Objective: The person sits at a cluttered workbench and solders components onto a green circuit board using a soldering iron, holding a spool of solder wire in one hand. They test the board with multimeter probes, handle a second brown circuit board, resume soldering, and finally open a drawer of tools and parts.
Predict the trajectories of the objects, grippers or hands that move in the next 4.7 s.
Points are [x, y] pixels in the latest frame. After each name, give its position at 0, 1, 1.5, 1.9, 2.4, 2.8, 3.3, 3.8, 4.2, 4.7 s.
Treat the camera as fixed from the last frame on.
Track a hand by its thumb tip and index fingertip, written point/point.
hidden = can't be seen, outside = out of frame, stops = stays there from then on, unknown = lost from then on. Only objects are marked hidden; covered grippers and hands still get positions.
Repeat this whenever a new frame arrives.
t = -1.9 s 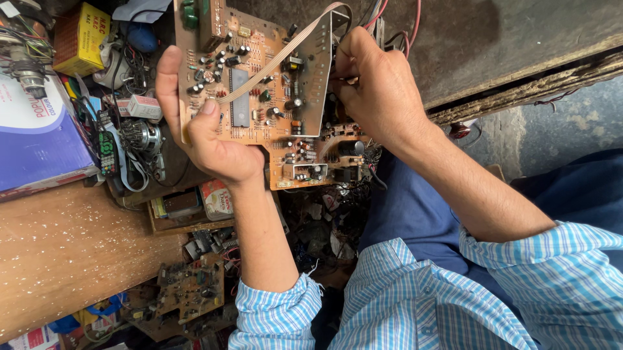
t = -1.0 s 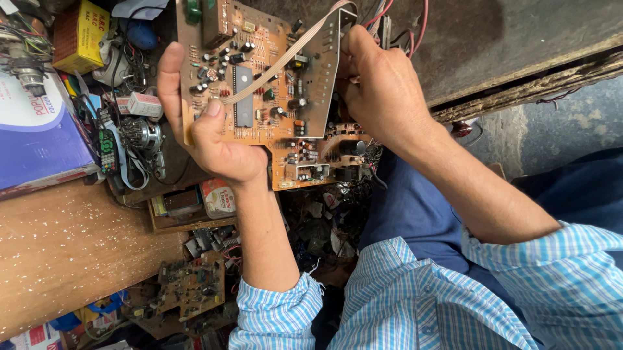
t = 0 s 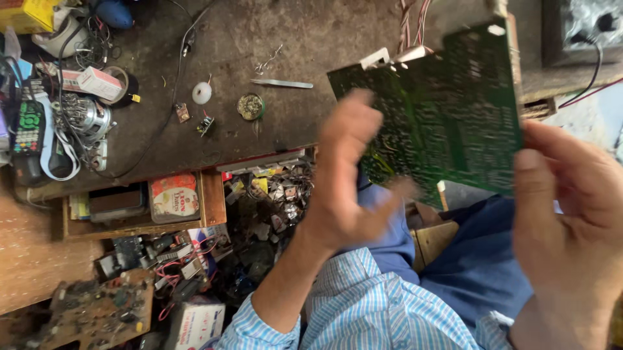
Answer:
green and brown circuit board: [433, 117] [412, 110] [478, 78] [453, 106] [445, 104] [449, 104] [501, 103] [405, 103] [410, 95] [410, 93]
left hand: [405, 183]/[370, 120] [353, 129]/[374, 90] [537, 175]/[567, 127] [367, 112]/[374, 40] [432, 115]/[429, 46] [452, 104]/[436, 49] [420, 65]/[414, 41] [318, 94]/[361, 81] [326, 94]/[351, 81] [336, 91]/[370, 78]
right hand: [521, 149]/[525, 126] [442, 159]/[446, 112] [417, 113]/[395, 99] [381, 100]/[358, 90] [373, 98]/[352, 89] [364, 109]/[351, 88] [477, 111]/[464, 92] [455, 126]/[477, 107] [445, 101]/[458, 78] [398, 63]/[399, 59]

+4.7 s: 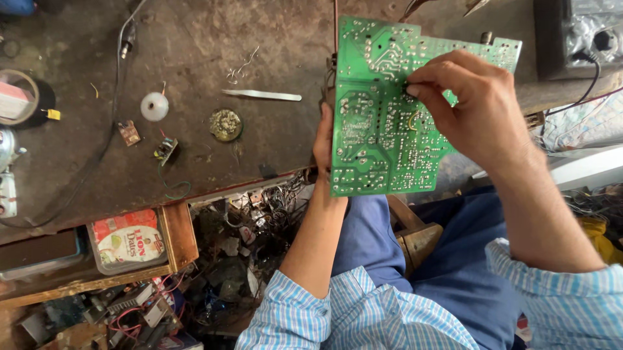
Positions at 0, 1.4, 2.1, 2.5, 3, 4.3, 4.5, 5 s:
green and brown circuit board: [409, 109] [418, 104] [404, 111] [409, 108] [425, 95] [430, 125] stops
yellow soldering iron: hidden hidden hidden [448, 182] hidden [298, 68] [316, 54] [311, 57]
left hand: [325, 105]/[364, 91] [328, 106]/[357, 92] [310, 109]/[342, 96] [317, 105]/[347, 95] [342, 91]/[372, 80] [381, 88]/[398, 74] [382, 82]/[405, 68] [386, 87]/[406, 70]
right hand: [414, 86]/[416, 81] [538, 131]/[538, 136] [375, 142]/[363, 137] [452, 192]/[440, 186] outside [320, 82]/[313, 63] [347, 75]/[332, 57] [344, 73]/[332, 56]

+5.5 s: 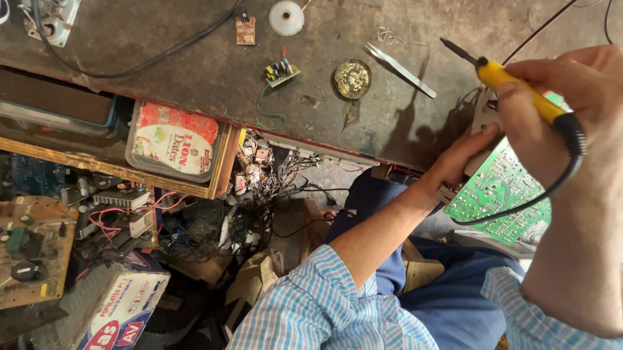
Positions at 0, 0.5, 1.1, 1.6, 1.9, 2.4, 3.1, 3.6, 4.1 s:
green and brown circuit board: [516, 180] [524, 177] [515, 184] [508, 186] [511, 184] [508, 186] [510, 185] [512, 185] [523, 160]
yellow soldering iron: [498, 78] [508, 87] [476, 62] [463, 61] [477, 59] [462, 61] [483, 58] [473, 62] [445, 122]
left hand: [489, 128]/[511, 126] [492, 127]/[515, 131] [493, 126]/[514, 122] [494, 128]/[514, 117] [492, 127]/[513, 126] [494, 131]/[517, 124] [494, 128]/[518, 124] [494, 129]/[515, 120] [486, 142]/[504, 128]
right hand: [523, 100]/[518, 80] [529, 95]/[527, 86] [506, 95]/[501, 74] [500, 92]/[491, 69] [508, 93]/[503, 67] [499, 93]/[488, 68] [516, 91]/[508, 67] [507, 94]/[501, 70] [471, 144]/[474, 121]

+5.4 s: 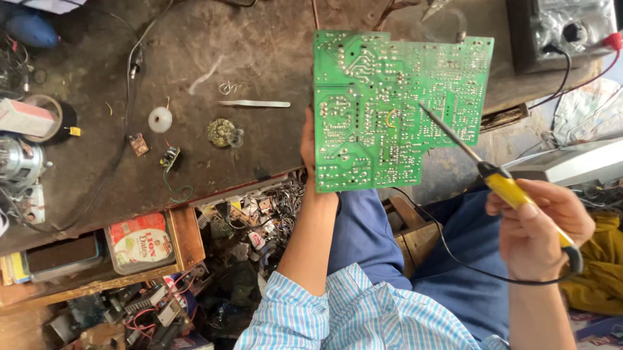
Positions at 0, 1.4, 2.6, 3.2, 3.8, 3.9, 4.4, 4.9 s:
green and brown circuit board: [394, 107] [393, 108] [382, 112] [384, 111] [385, 109] [384, 109] stops
yellow soldering iron: [501, 185] [456, 157] [439, 162] [442, 162] [462, 141] [463, 138] [491, 137] [471, 160]
left hand: [309, 110]/[334, 96] [306, 111]/[330, 98] [295, 113]/[324, 101] stops
right hand: [531, 206]/[525, 195] [484, 169]/[473, 156] [464, 177]/[457, 163] [468, 177]/[461, 162] [481, 165]/[478, 141] [482, 164]/[477, 138] [512, 160]/[516, 148] [424, 199]/[446, 191]

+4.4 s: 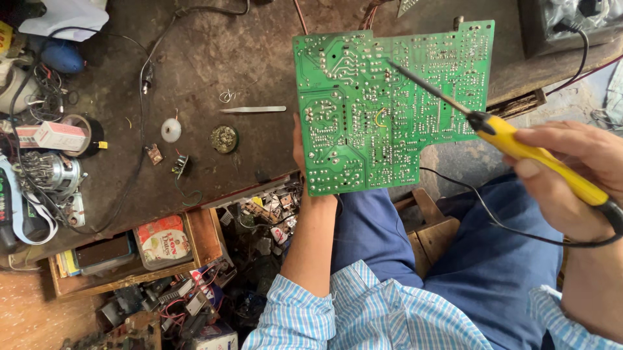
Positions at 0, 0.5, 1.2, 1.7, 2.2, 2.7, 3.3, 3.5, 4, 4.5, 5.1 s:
green and brown circuit board: [386, 107] [387, 105] [395, 80] [403, 86] stops
yellow soldering iron: [498, 133] [483, 156] [499, 127] [496, 117] [528, 137] [569, 183] [479, 127] [477, 127] [452, 179] [449, 181] [444, 178]
short piece of solder wire: hidden hidden hidden hidden hidden hidden [423, 174] [420, 175] [359, 107] stops
left hand: [297, 116]/[323, 100] [298, 115]/[325, 98] [341, 147]/[339, 127] [220, 149]/[213, 145] [224, 144]/[215, 144] [364, 180]/[363, 177] [413, 177]/[411, 172] [404, 182]/[402, 177] [353, 118]/[342, 113] [359, 116]/[348, 113] [361, 114]/[350, 112]
right hand: [523, 157]/[528, 144] [432, 199]/[455, 190] [442, 153]/[467, 149] [444, 152]/[474, 142] [468, 167]/[493, 160] [492, 223]/[505, 203] [434, 171]/[431, 172] [435, 168]/[432, 169] [460, 195]/[475, 183] [458, 201]/[473, 190] [455, 196]/[467, 184]

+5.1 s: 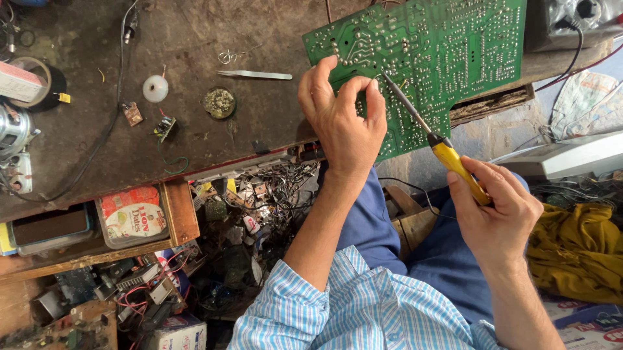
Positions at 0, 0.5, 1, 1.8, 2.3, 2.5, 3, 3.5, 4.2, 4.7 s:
yellow soldering iron: [447, 156] [449, 155] [450, 153] [473, 129] [474, 129] [475, 128] [475, 125] [474, 125] [474, 125] [536, 109]
left hand: [375, 85]/[366, 81] [374, 85]/[364, 82] [364, 86]/[358, 80] [376, 81]/[368, 80] [375, 82]/[367, 80] [376, 82]/[369, 81] [378, 78]/[372, 78] [375, 79]/[367, 77] [375, 81]/[366, 77] [337, 84]/[330, 81]
right hand: [456, 173]/[468, 162] [456, 173]/[470, 162] [461, 170]/[475, 159] [486, 149]/[502, 128] [487, 148]/[502, 126] [488, 146]/[503, 124] [490, 142]/[504, 122] [490, 142]/[505, 125] [488, 143]/[504, 125] [544, 138]/[570, 122]

